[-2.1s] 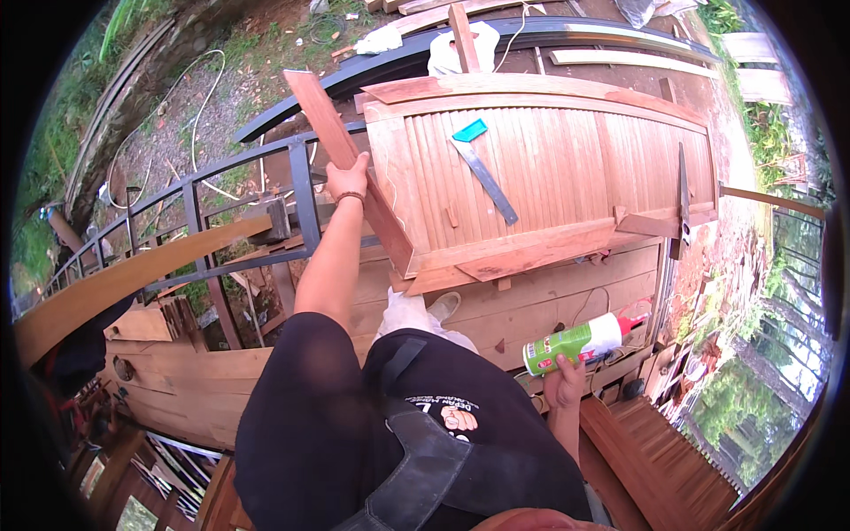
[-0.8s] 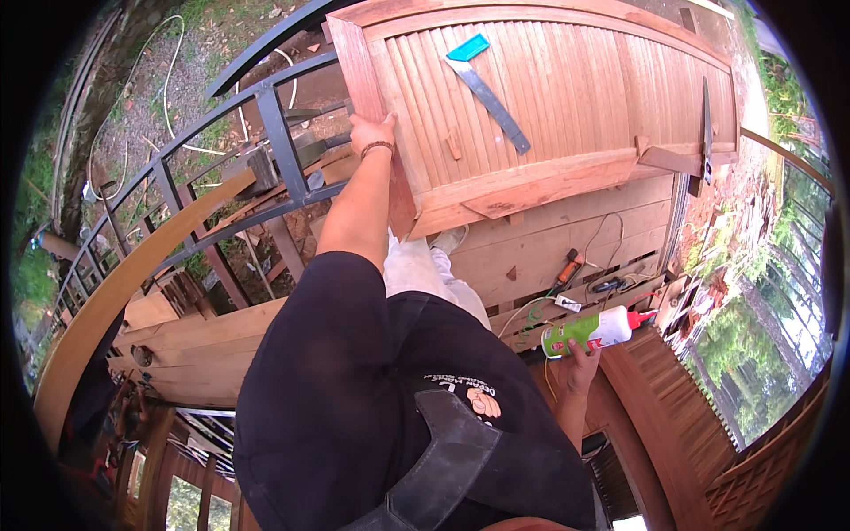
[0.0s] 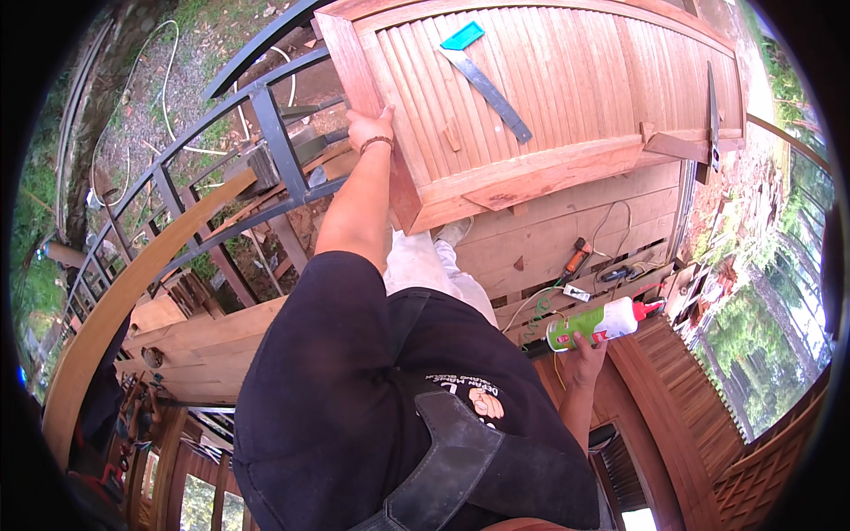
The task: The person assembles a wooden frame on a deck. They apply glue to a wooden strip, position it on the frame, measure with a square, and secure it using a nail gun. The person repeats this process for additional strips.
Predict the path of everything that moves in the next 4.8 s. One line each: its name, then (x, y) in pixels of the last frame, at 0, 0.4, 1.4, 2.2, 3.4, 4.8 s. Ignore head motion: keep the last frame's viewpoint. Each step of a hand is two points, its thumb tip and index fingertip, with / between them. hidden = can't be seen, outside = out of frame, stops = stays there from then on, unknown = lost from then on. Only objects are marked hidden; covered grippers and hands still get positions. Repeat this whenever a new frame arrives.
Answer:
green and white glue bottle with red nozzle: (596, 324) (597, 322) (595, 318) (592, 315) (588, 74) (535, 90)
steel try square with turquoise handle: (482, 84) (482, 84) (482, 84) (482, 84) (482, 84) (507, 101)
left hand: (392, 109)/(355, 119) (392, 110)/(355, 118) (392, 109)/(356, 119) (392, 107)/(358, 117) (380, 125)/(350, 128) (392, 120)/(360, 116)
right hand: (575, 335)/(593, 317) (577, 332)/(595, 314) (575, 329)/(593, 311) (579, 321)/(598, 305) (564, 85)/(590, 73) (535, 54)/(513, 34)

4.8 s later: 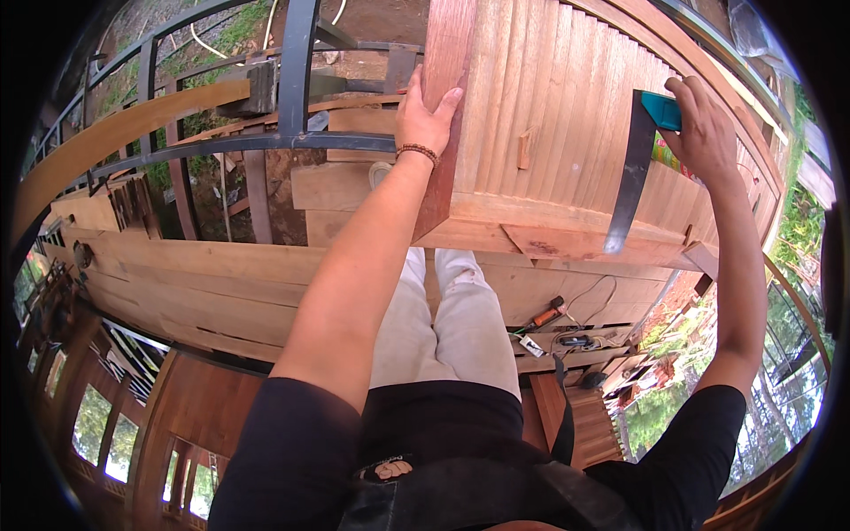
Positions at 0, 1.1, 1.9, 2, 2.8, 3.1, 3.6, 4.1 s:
steel try square with turquoise handle: (639, 153) (477, 135) (473, 138) stops
right hand: (673, 118)/(669, 85) (488, 210)/(480, 197) (483, 203)/(480, 196) stops

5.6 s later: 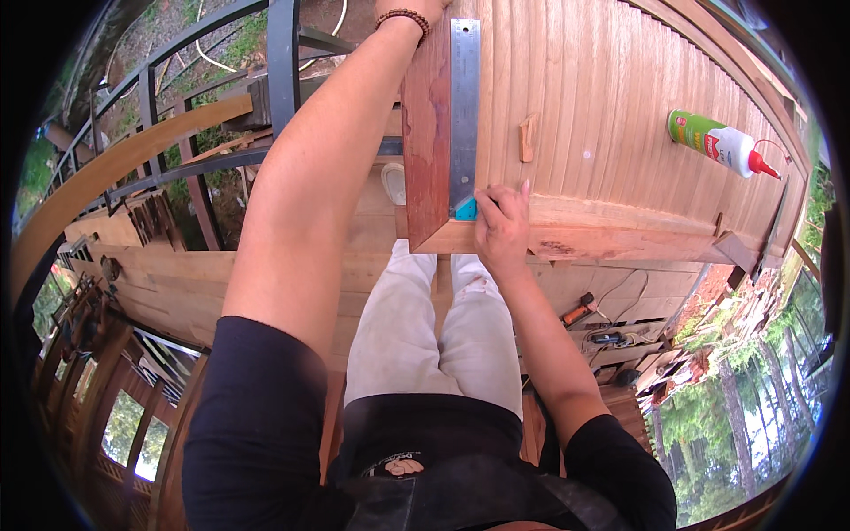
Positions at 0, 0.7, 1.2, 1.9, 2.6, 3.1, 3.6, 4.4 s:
right hand: (486, 209)/(479, 194) (485, 212)/(477, 194) (488, 210)/(478, 194) (483, 210)/(478, 193) (470, 193)/(478, 176) (468, 206)/(480, 196) (478, 202)/(482, 200) (474, 203)/(479, 200)

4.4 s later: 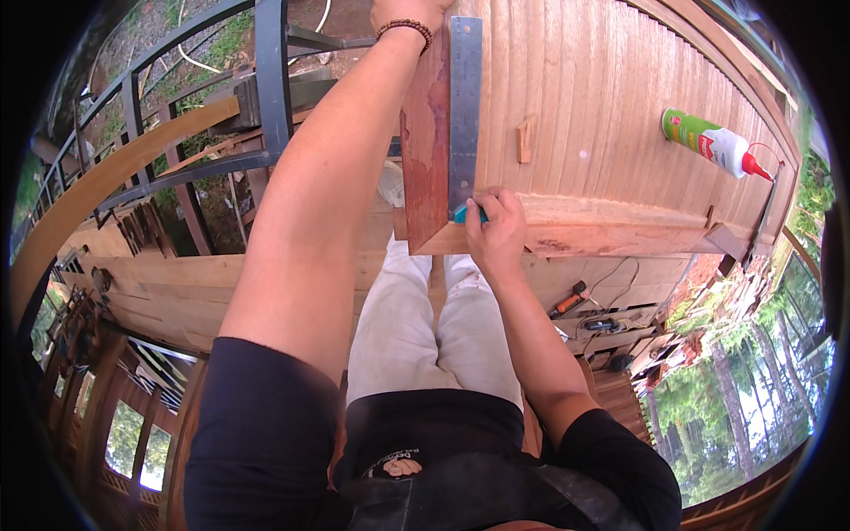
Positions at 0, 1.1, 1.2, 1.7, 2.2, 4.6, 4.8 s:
steel try square with turquoise handle: (464, 131) (463, 133) (464, 134) (478, 130) (512, 128) (510, 143) (510, 143)
orange pneumatic nail gun: hidden hidden hidden hidden hidden (646, 287) (646, 151)
left hand: outside outside outside (435, 44)/(394, 21) (402, 77)/(362, 52) (432, 106)/(373, 69) (457, 118)/(430, 72)
right hand: (474, 204)/(478, 201) (473, 203)/(476, 201) (474, 204)/(477, 202) (499, 191)/(503, 189) (526, 172)/(534, 171) (625, 316)/(631, 303) (624, 178)/(626, 163)

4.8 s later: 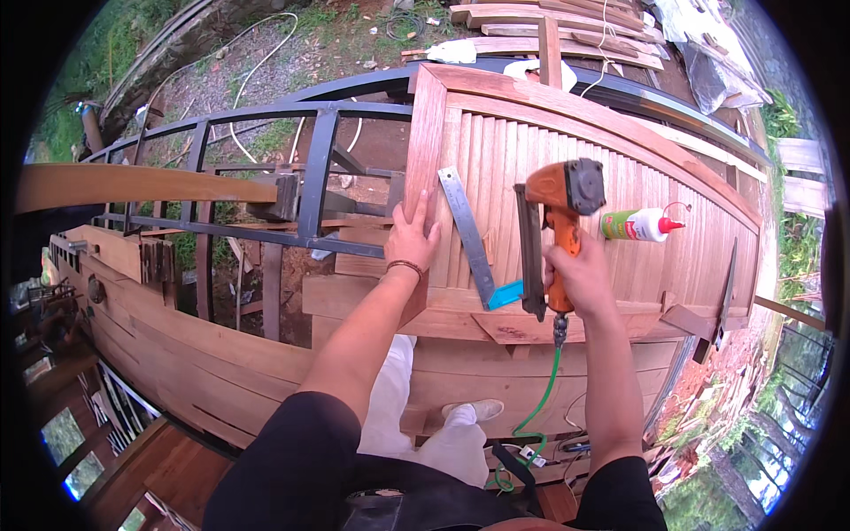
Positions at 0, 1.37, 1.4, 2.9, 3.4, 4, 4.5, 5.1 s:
orange pneumatic nail gun: (560, 226) (470, 91) (468, 98) (439, 308) (446, 331) (486, 385) (497, 433) (526, 419)
left hand: (439, 228)/(424, 191) (450, 235)/(435, 197) (449, 236)/(435, 198) (422, 216)/(416, 186) (423, 215)/(416, 190) (402, 235)/(395, 232) (374, 294)/(370, 299) (359, 289)/(369, 288)
right hand: (545, 247)/(548, 239) (464, 112)/(467, 111) (467, 118)/(471, 118) (439, 340)/(443, 334) (441, 362)/(449, 356) (473, 413)/(474, 406) (483, 453)/(494, 444) (515, 437)/(521, 426)

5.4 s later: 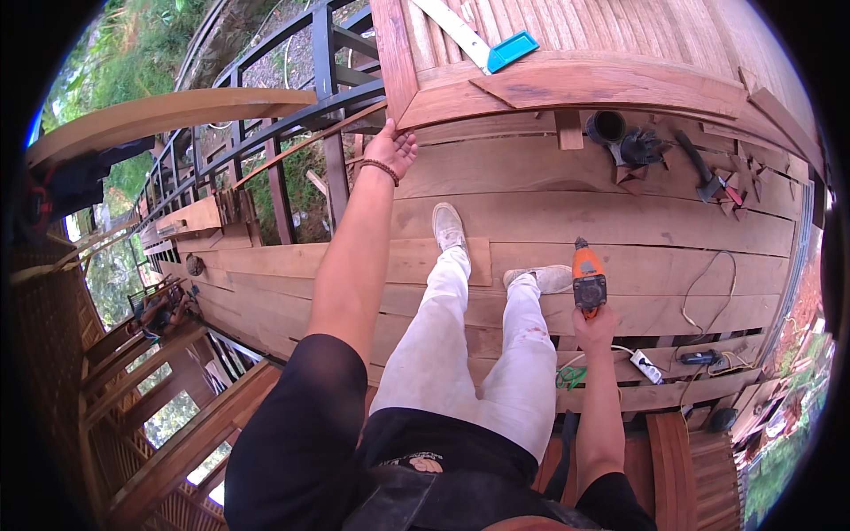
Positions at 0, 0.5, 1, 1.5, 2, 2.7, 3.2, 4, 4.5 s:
orange pneumatic nail gun: (588, 280) (559, 275) (552, 268) (516, 226) (486, 185) (447, 188) (433, 193) (505, 192) (511, 173)
left hand: (388, 118)/(402, 128) (391, 121)/(399, 133) (390, 133)/(405, 139) (446, 207)/(444, 204) (456, 149)/(456, 141) (440, 193)/(454, 182) (427, 197)/(441, 183) (413, 159)/(398, 135) (420, 105)/(399, 100)
right hand: (579, 304)/(585, 304) (558, 299)/(565, 286) (546, 292)/(566, 261) (513, 244)/(521, 212) (500, 187)/(492, 161) (483, 190)/(459, 164) (478, 126)/(443, 98) (503, 188)/(499, 168) (507, 172)/(502, 153)

